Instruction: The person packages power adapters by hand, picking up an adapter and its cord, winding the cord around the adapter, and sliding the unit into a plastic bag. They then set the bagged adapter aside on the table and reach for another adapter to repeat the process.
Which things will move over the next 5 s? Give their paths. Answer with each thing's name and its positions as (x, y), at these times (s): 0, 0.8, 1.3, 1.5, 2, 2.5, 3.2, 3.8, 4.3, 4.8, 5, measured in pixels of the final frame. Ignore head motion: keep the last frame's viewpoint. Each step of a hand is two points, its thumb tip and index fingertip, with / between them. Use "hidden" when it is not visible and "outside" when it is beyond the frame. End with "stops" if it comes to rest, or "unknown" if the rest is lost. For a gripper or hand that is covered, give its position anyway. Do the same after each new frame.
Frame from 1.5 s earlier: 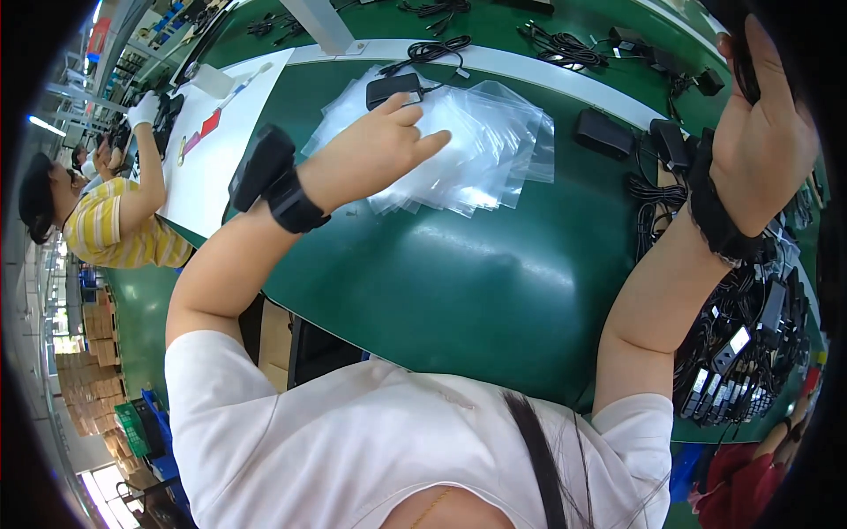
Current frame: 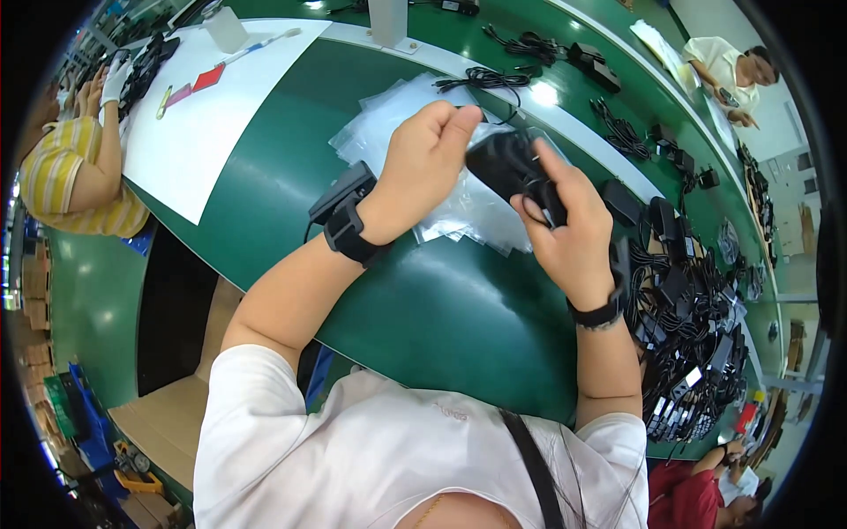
black power adapter with coiled cord: (513, 169) (559, 117) (522, 119) (504, 118) (465, 135) (430, 115) (471, 136) (480, 169) (461, 181) (633, 125) (606, 90)
clear plastic bag: (500, 135) (545, 112) (539, 135) (517, 145) (493, 161) (464, 112) (512, 117) (491, 139) (470, 168) (631, 121) (603, 87)
left hand: (482, 117)/(457, 148) (596, 216)/(581, 200) (507, 79)/(520, 92) (510, 127)/(517, 126) (488, 152)/(492, 137) (457, 121)/(460, 104) (489, 152)/(480, 112) (450, 109)/(461, 139) (429, 104)/(419, 108) (390, 96)/(388, 92) (407, 108)/(403, 101)
right hand: (519, 204)/(534, 149) (549, 120)/(557, 96) (519, 146)/(544, 108) (508, 152)/(534, 104) (471, 193)/(500, 116) (536, 138)/(554, 97) (535, 130)/(504, 119) (522, 129)/(484, 141) (493, 167)/(472, 152) (650, 151)/(653, 139) (621, 95)/(629, 91)

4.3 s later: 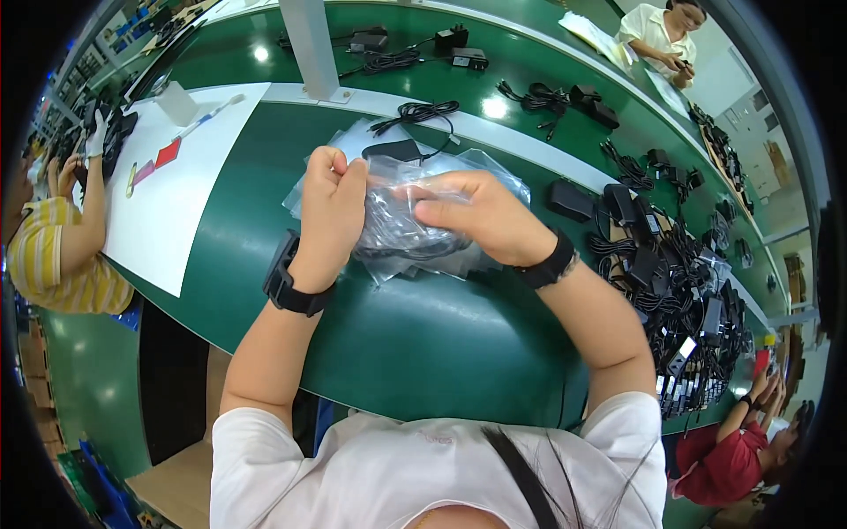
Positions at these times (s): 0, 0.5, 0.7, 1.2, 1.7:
black power adapter with coiled cord: (400, 227) (574, 120) (541, 93) hidden hidden
clear plastic bag: (405, 214) (571, 117) (538, 91) hidden hidden
left hand: (359, 161)/(350, 167) (321, 164)/(319, 159) (337, 171)/(333, 164) (352, 176)/(347, 168) (340, 199)/(334, 191)
right hand: (422, 211)/(403, 200) (596, 142)/(597, 129) (556, 94)/(564, 88) (573, 107)/(590, 104) (622, 106)/(626, 104)

